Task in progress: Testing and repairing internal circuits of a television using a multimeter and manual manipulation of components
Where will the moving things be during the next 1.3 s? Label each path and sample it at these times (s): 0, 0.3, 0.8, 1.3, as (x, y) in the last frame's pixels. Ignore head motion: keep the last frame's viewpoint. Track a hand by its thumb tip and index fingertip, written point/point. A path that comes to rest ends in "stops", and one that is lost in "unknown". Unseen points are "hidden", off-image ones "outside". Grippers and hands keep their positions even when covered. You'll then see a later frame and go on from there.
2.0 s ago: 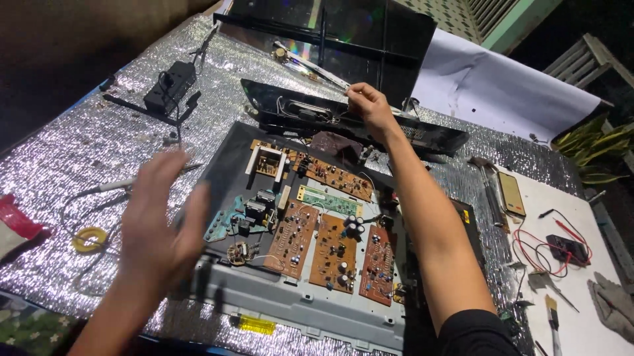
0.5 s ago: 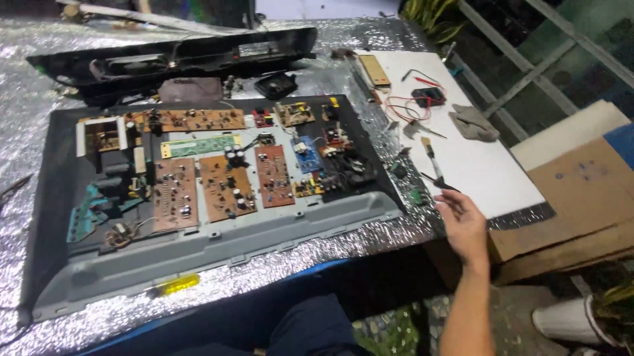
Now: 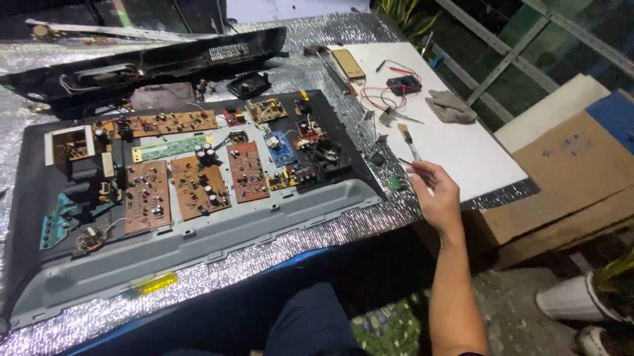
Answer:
right hand: (411, 178)/(413, 163) (367, 147)/(366, 132) (221, 105)/(206, 87) outside

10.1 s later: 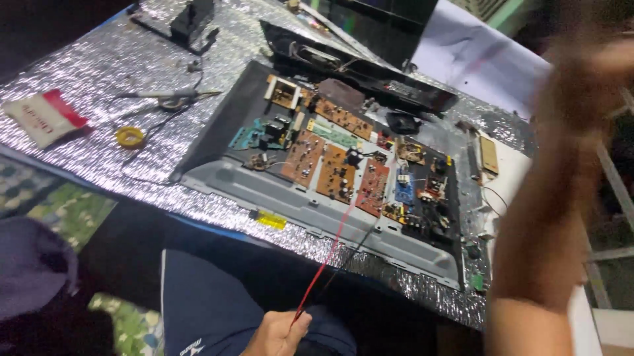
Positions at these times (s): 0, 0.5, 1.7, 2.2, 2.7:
black digital multimeter: hidden (206, 130) (188, 125) stops
red and black test leads: (315, 280) (233, 257) (263, 250) (293, 241) (306, 233)
left hand: (304, 317)/(296, 339) (235, 283)/(242, 318) (273, 290)/(264, 325) (305, 302)/(287, 331) (318, 293)/(301, 317)
right hand: (520, 0)/(545, 5) (202, 124)/(205, 120) (238, 167)/(246, 139) (305, 191)/(311, 179) (305, 183)/(310, 165)

